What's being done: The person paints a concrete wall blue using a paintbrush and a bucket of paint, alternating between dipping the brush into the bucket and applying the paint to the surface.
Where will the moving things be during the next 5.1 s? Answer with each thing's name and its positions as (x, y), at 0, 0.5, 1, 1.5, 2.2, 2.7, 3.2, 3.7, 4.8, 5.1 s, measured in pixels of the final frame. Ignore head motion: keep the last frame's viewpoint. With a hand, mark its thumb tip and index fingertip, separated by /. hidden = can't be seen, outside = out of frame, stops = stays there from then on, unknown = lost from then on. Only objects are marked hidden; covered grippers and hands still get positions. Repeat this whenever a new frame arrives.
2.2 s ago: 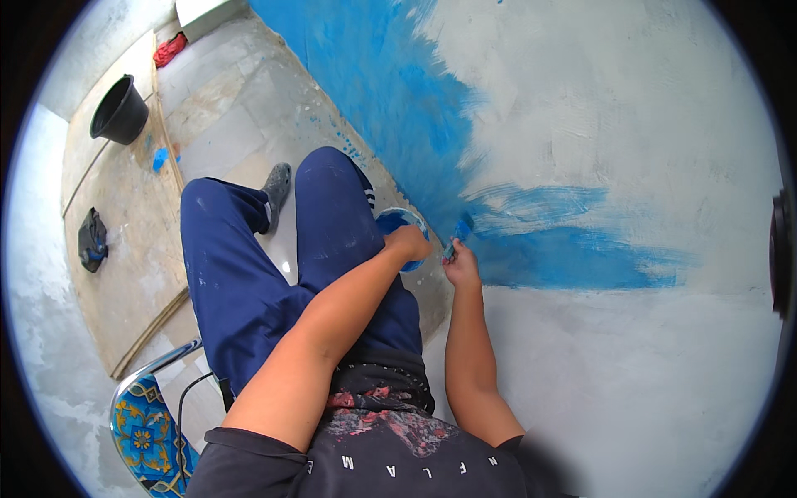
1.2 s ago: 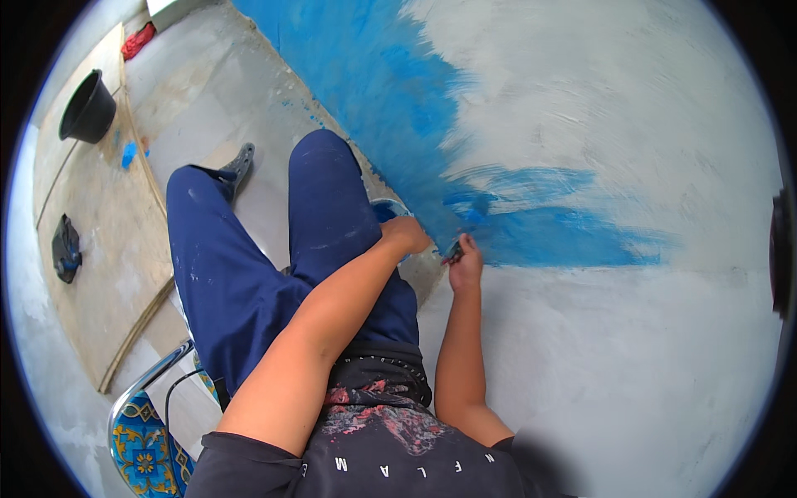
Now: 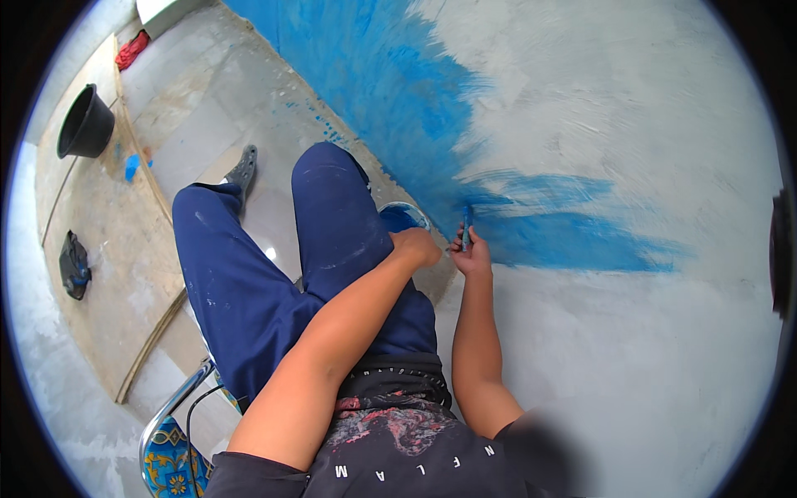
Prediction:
blue paintbrush: (467, 227) (564, 228) (565, 199) (575, 214) (465, 231) (432, 234) (443, 223) (467, 221) (482, 223) (488, 227)
small white bucket of blue paint: (403, 228) (401, 238) (396, 231) (409, 218) (405, 211) (396, 214) (397, 211) (397, 220) stops
left hand: (430, 252)/(417, 248) (430, 248)/(418, 243) (430, 237)/(411, 232) (445, 220)/(420, 214) (438, 199)/(421, 208) (426, 204)/(410, 215) (428, 204)/(408, 215) (432, 210)/(407, 216) stops
right hand: (472, 225)/(462, 224) (566, 244)/(554, 236) (555, 207)/(546, 204) (584, 212)/(573, 212) (465, 231)/(455, 235) (436, 235)/(429, 236) (442, 224)/(437, 223) (466, 224)/(462, 218) (486, 223)/(479, 221) (484, 236)/(478, 231)

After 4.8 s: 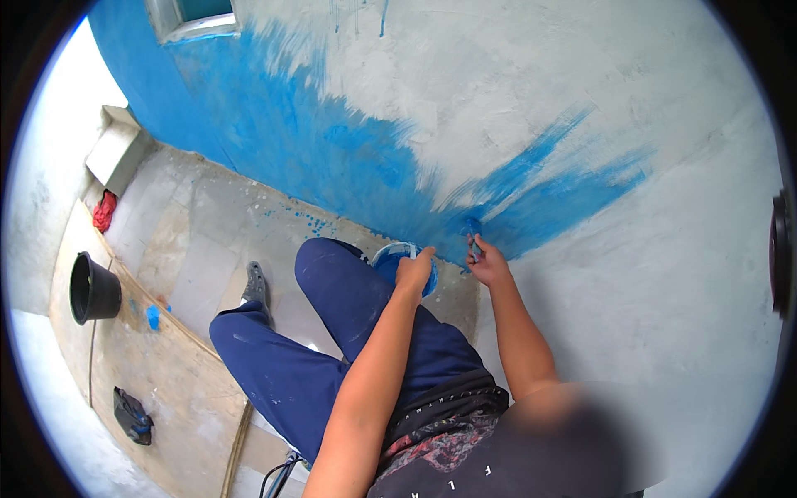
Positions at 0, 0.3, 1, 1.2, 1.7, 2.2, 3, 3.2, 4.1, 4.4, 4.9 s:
blue paintbrush: (474, 237) (481, 237) (461, 245) (467, 251) (459, 251) (473, 244) (496, 218) (468, 249) (467, 240) (504, 212) (539, 173)
right hand: (478, 234)/(471, 236) (481, 246)/(474, 245) (463, 241)/(457, 243) (465, 258)/(460, 257) (456, 253)/(450, 256) (480, 238)/(471, 244) (491, 226)/(484, 232) (469, 249)/(462, 255) (472, 238)/(463, 240) (513, 214)/(498, 218) (539, 190)/(524, 194)

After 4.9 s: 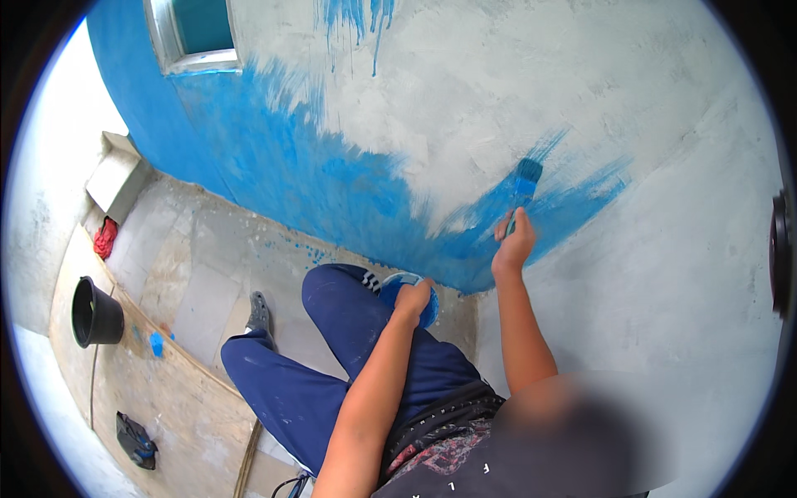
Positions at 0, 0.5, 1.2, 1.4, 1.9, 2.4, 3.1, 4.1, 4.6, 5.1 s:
blue paintbrush: (522, 193) (461, 260) (534, 214) (539, 211) (483, 246) (475, 244) (478, 283) (458, 283) (514, 229) (556, 192)
right hand: (522, 208)/(509, 214) (459, 263)/(448, 271) (540, 225)/(527, 232) (537, 224)/(524, 231) (478, 246)/(467, 251) (482, 246)/(475, 255) (479, 282)/(474, 290) (461, 279)/(455, 289) (523, 222)/(515, 232) (557, 202)/(542, 214)

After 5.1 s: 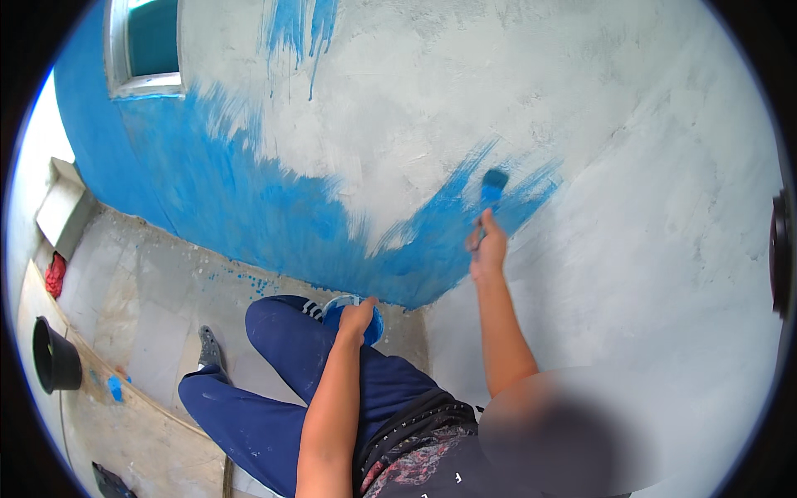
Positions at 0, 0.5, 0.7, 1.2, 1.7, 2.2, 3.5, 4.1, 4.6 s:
blue paintbrush: (488, 200) (402, 303) (397, 300) (392, 288) (405, 306) (384, 282) (427, 222) (420, 247) (403, 278)
right hand: (489, 209)/(476, 222) (401, 299)/(398, 310) (402, 303)/(397, 310) (391, 291)/(388, 293) (403, 311)/(401, 312) (383, 298)/(382, 292) (428, 237)/(418, 238) (425, 253)/(417, 260) (408, 276)/(400, 283)

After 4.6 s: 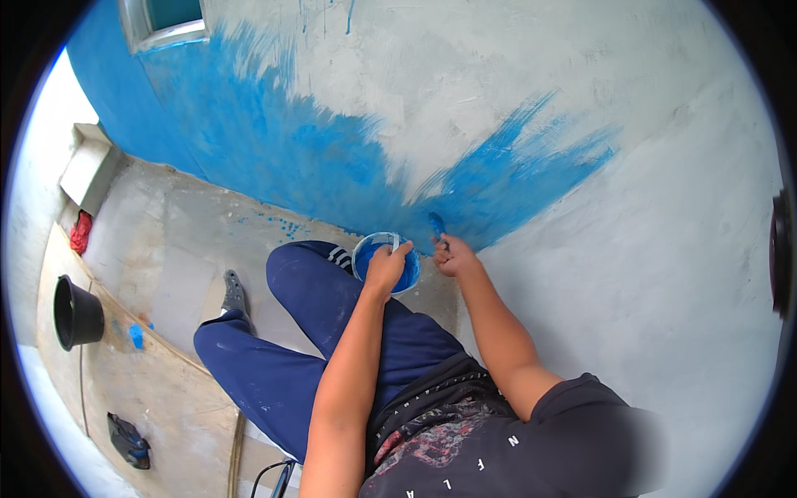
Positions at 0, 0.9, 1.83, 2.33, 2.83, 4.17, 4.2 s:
blue paintbrush: (440, 230) (530, 179) (323, 198) (250, 218) (275, 209) stops
small white bucket of blue paint: (385, 264) (413, 215) (259, 269) (240, 279) (271, 254) stops
left hand: (409, 243)/(402, 256) (398, 163)/(410, 167) (190, 266)/(211, 251) (153, 269)/(169, 266) (214, 239)/(212, 252) stops
right hand: (444, 229)/(435, 235) (549, 204)/(530, 203) (343, 175)/(342, 167) (242, 204)/(252, 200) (267, 189)/(278, 185) stops

